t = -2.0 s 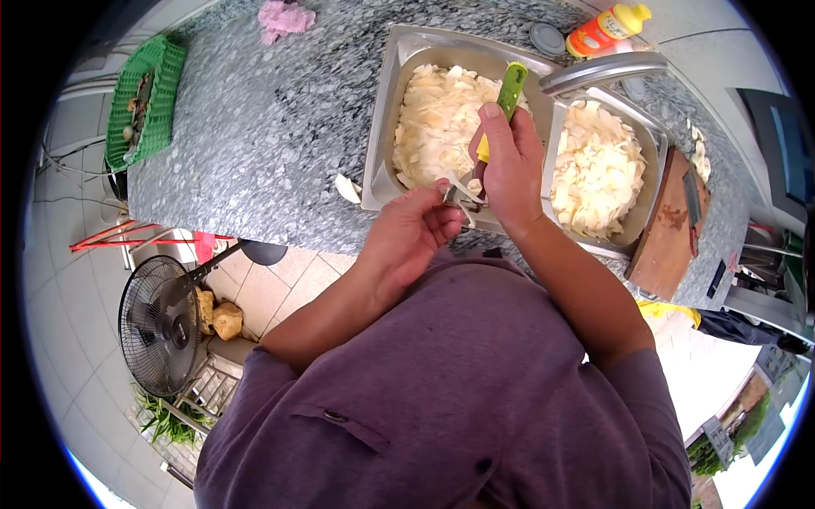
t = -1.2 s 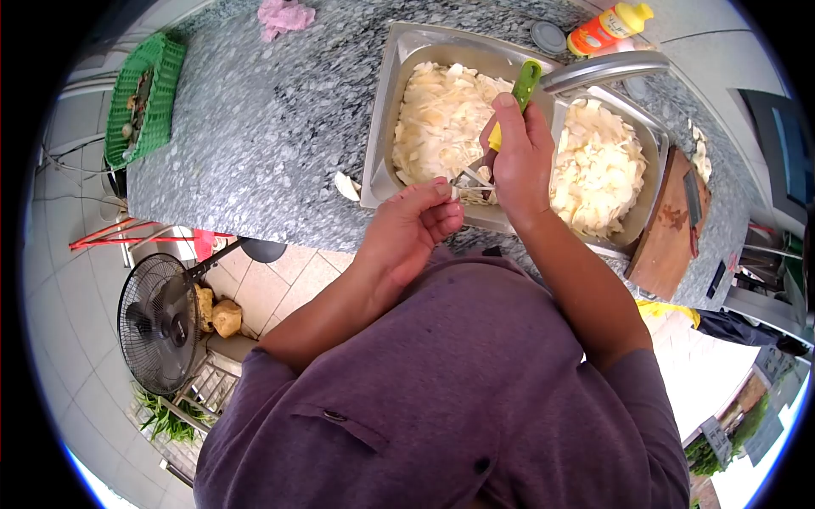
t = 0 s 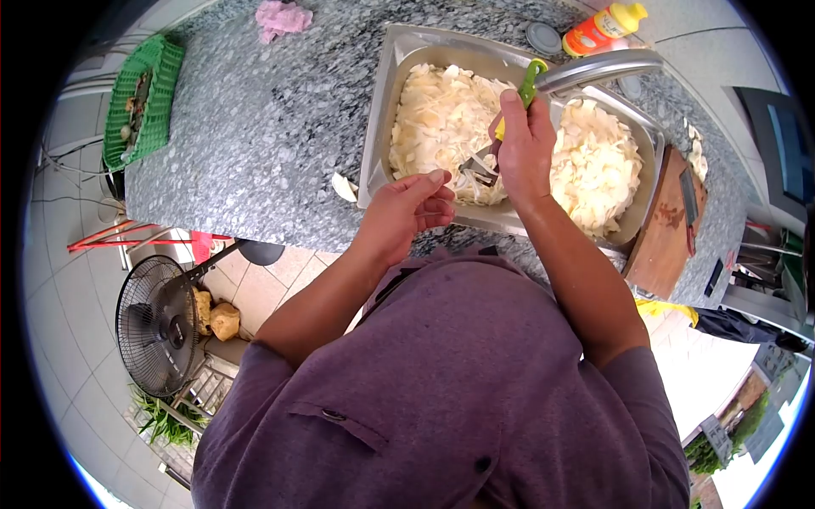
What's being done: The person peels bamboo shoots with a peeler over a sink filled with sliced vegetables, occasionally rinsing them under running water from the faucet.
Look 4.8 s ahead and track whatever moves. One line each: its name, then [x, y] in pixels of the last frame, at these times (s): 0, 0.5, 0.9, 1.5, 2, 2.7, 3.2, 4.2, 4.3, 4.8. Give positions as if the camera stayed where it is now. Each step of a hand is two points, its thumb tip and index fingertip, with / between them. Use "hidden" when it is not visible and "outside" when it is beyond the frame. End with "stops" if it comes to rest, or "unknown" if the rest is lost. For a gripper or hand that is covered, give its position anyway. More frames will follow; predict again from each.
green and yellow handled peeler: [503, 127] [492, 133] [501, 139] [493, 146] [518, 131] [553, 158] [551, 158] [519, 172] [518, 172] [523, 151]
small pale bamboo shoot piece: [448, 182] [453, 193] [452, 187] [456, 200] hidden hidden hidden hidden hidden hidden
pale bamboo shoot slice: [345, 186] [345, 186] [345, 186] [345, 186] [345, 186] [345, 186] [345, 186] [346, 183] [344, 185] [374, 185]
left hand: [437, 177]/[447, 181] [447, 191]/[448, 203] [444, 187]/[447, 198] [450, 196]/[454, 207] [449, 175]/[449, 181] [466, 165]/[467, 157] [473, 159]/[469, 158] [358, 181]/[348, 170] [349, 191]/[338, 180] [378, 182]/[373, 183]
right hand: [511, 92]/[504, 106] [498, 98]/[492, 115] [508, 104]/[500, 124] [498, 110]/[491, 132] [502, 129]/[521, 128] [546, 150]/[555, 153] [546, 150]/[554, 154] [514, 164]/[522, 166] [514, 160]/[520, 164] [530, 135]/[525, 143]

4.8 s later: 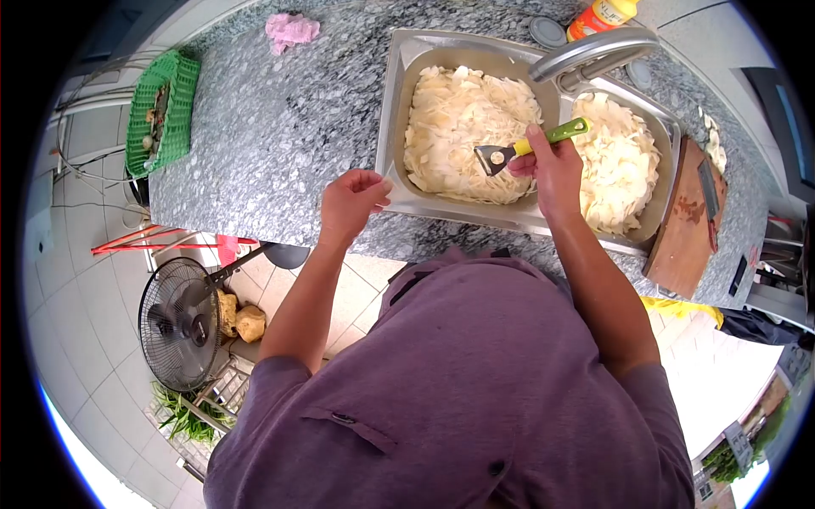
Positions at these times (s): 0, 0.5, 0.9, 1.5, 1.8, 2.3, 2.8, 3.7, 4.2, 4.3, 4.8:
green and yellow handled peeler: [528, 145] [540, 162] [521, 157] [515, 160] [510, 160] [523, 145] [520, 141] [508, 138] [528, 125] [523, 130] [519, 135]
pale bamboo shoot slice: [386, 186] [467, 183] [483, 195] [479, 197] [483, 197] [472, 187] [471, 184] [475, 174] [477, 173] [484, 182] [492, 195]
left hand: [387, 182]/[383, 184] [459, 178]/[462, 172] [472, 195]/[476, 185] [468, 198]/[474, 189] [470, 203]/[480, 193] [462, 188]/[467, 179] [461, 187]/[465, 177] [463, 179]/[466, 171] [469, 173]/[474, 163] [474, 176]/[480, 168] [476, 191]/[486, 201]
right hand: [534, 128]/[531, 137] [547, 133]/[535, 138] [525, 125]/[519, 141] [518, 126]/[510, 141] [511, 127]/[505, 143] [529, 110]/[520, 128] [525, 107]/[517, 124] [510, 102]/[503, 123] [536, 94]/[527, 103] [526, 98]/[518, 107] [517, 102]/[511, 113]

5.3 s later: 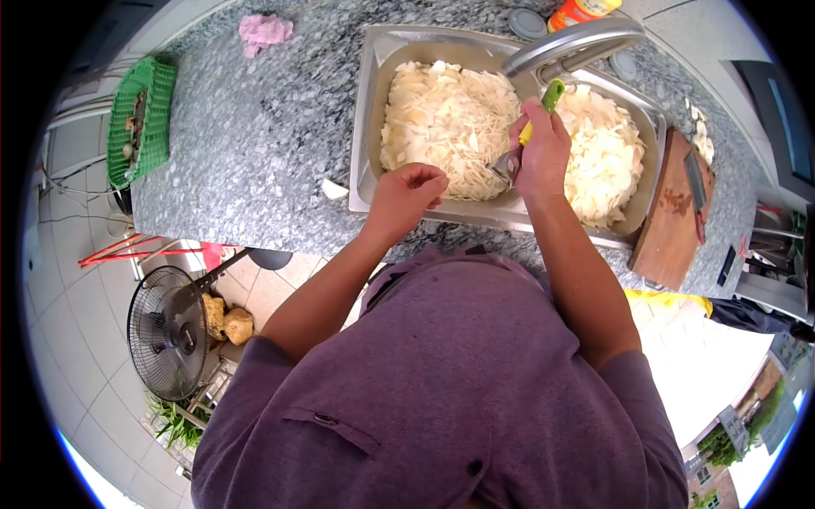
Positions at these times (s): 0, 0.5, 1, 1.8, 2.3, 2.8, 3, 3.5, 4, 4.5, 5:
green and yellow handled peeler: [527, 131] [545, 159] [531, 161] [469, 198] [475, 200] [515, 159] [502, 152] [476, 158] [476, 145] stops
thin bamboo shoot sliver: hidden hidden [457, 142] [443, 184] [449, 192] [443, 192] [445, 190] [443, 199] [446, 193] stops
left hand: [441, 178]/[444, 183] [476, 145]/[468, 132] [458, 143]/[459, 140] [439, 187]/[444, 195] [442, 192]/[447, 203] [437, 195]/[439, 198] [433, 198]/[431, 192] [432, 204]/[430, 196] [437, 197]/[437, 185] stops
right hand: [531, 102]/[523, 115] [550, 131]/[546, 149] [529, 136]/[527, 149] [453, 188]/[461, 191] [456, 191]/[463, 196] [517, 127]/[511, 140] [504, 116]/[498, 133] [479, 128]/[474, 144] [480, 107]/[469, 124] [482, 103]/[472, 118] [487, 105]/[474, 120]

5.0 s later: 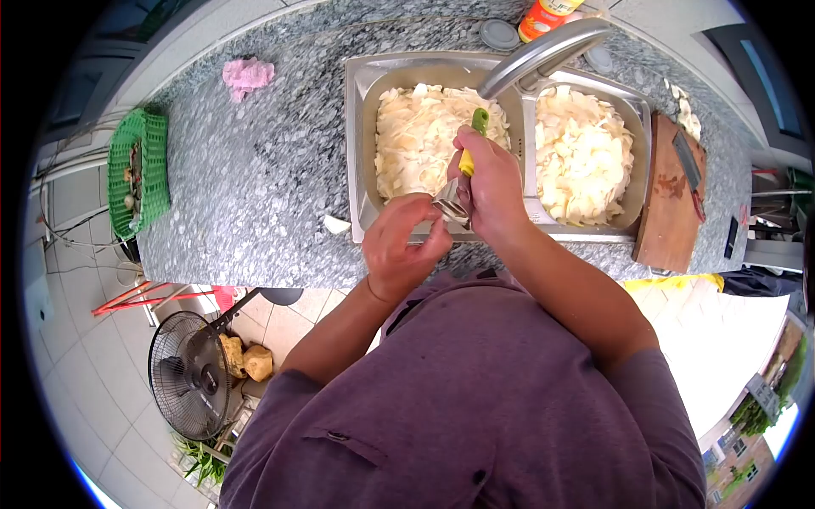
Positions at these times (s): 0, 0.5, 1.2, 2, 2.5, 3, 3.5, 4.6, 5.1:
green and yellow handled peeler: [466, 164] [463, 165] [461, 161] [466, 160] [467, 170] [471, 163] [480, 161] [484, 163] [491, 158]
thin bamboo shoot sliver: [444, 218] [442, 219] [432, 215] [433, 213] [427, 214] [432, 206] [419, 197] [428, 203] hidden
left hand: [434, 220]/[433, 209] [431, 221]/[430, 212] [425, 218]/[422, 211] [427, 216]/[425, 207] [418, 216]/[415, 208] [431, 216]/[426, 209] [411, 200]/[410, 192] [426, 214]/[421, 201] [429, 202]/[429, 189]
right hand: [469, 128]/[459, 145] [464, 129]/[456, 146] [463, 125]/[455, 143] [473, 122]/[463, 139] [471, 139]/[465, 156] [476, 125]/[467, 143] [487, 130]/[478, 146] [489, 131]/[479, 148] [502, 125]/[493, 146]

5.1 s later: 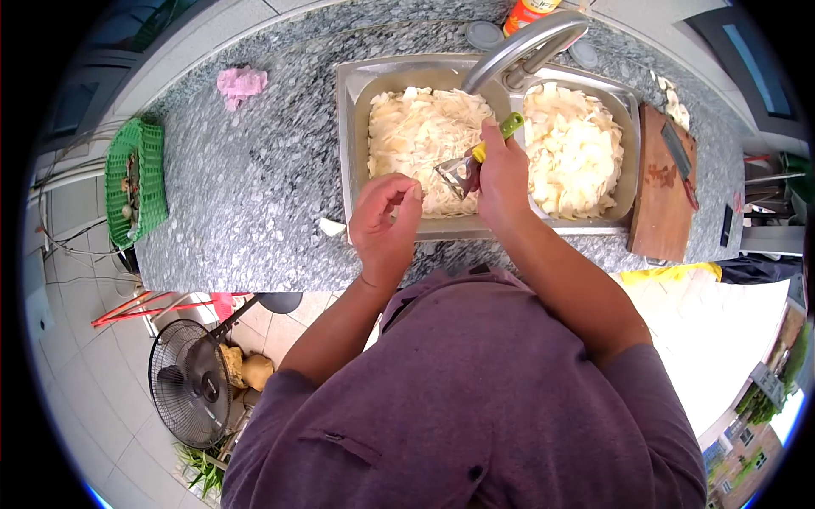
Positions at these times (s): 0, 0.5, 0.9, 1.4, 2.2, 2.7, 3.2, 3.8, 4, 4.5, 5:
green and yellow handled peeler: [479, 153] [485, 162] [481, 169] [480, 169] [479, 169] [481, 142] [463, 134] [477, 124] [480, 138] [485, 134] [481, 127]
pale bamboo shoot wedge: [331, 228] [321, 228] [341, 213] [424, 213] [434, 211] [446, 226] [442, 195] [462, 180] [454, 169] [459, 175] [459, 177]
left hand: [420, 196]/[419, 184] [332, 226]/[315, 217] [348, 210]/[347, 203] [420, 203]/[428, 196] [433, 212]/[436, 202] [436, 225]/[447, 215] [430, 205]/[436, 196] [439, 193]/[443, 186] [437, 187]/[440, 182] [440, 191]/[440, 184] [439, 194]/[440, 190]
right hand: [488, 120]/[481, 141] [483, 133]/[485, 153] [479, 140]/[480, 158] [479, 142]/[474, 156] [477, 138]/[473, 154] [483, 110]/[480, 127] [462, 105]/[463, 118] [479, 96]/[475, 111] [477, 108]/[473, 123] [481, 105]/[478, 120] [478, 100]/[475, 113]

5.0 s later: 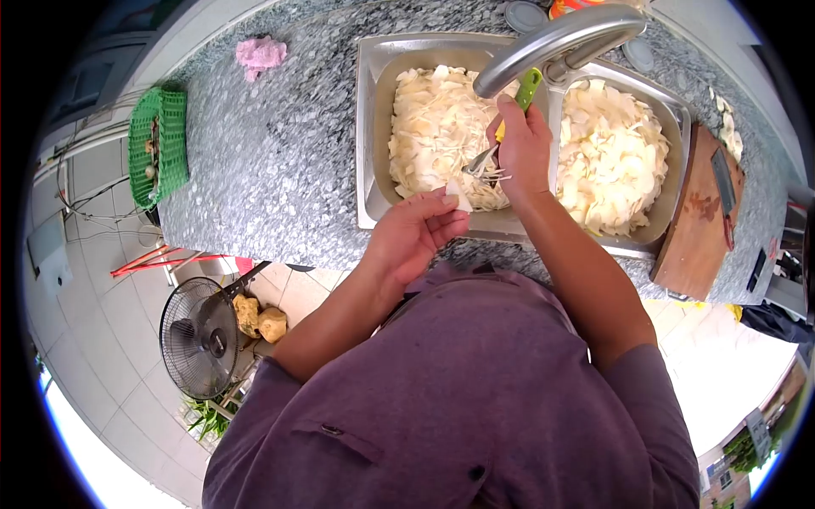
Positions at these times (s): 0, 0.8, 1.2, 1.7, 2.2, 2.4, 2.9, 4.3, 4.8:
green and yellow handled peeler: [503, 129] [499, 142] [491, 127] [490, 142] [489, 155] [486, 140] [496, 157] [568, 167] [554, 167]
pale bamboo shoot wedge: [458, 196] [454, 193] [470, 211] [462, 204] [454, 194] [457, 201] [459, 191] hidden hidden
left hand: [445, 200]/[448, 194] [442, 197]/[446, 193] [457, 208]/[460, 205] [452, 204]/[455, 200] [444, 200]/[449, 194] [450, 206]/[454, 200] [448, 199]/[453, 195] [442, 162]/[440, 154] [477, 194]/[478, 190]
right hand: [503, 96]/[499, 111] [500, 106]/[496, 124] [495, 91]/[493, 106] [488, 105]/[485, 118] [486, 119]/[484, 132] [487, 103]/[486, 117] [494, 124]/[491, 133] [574, 141]/[569, 156] [561, 139]/[556, 154]

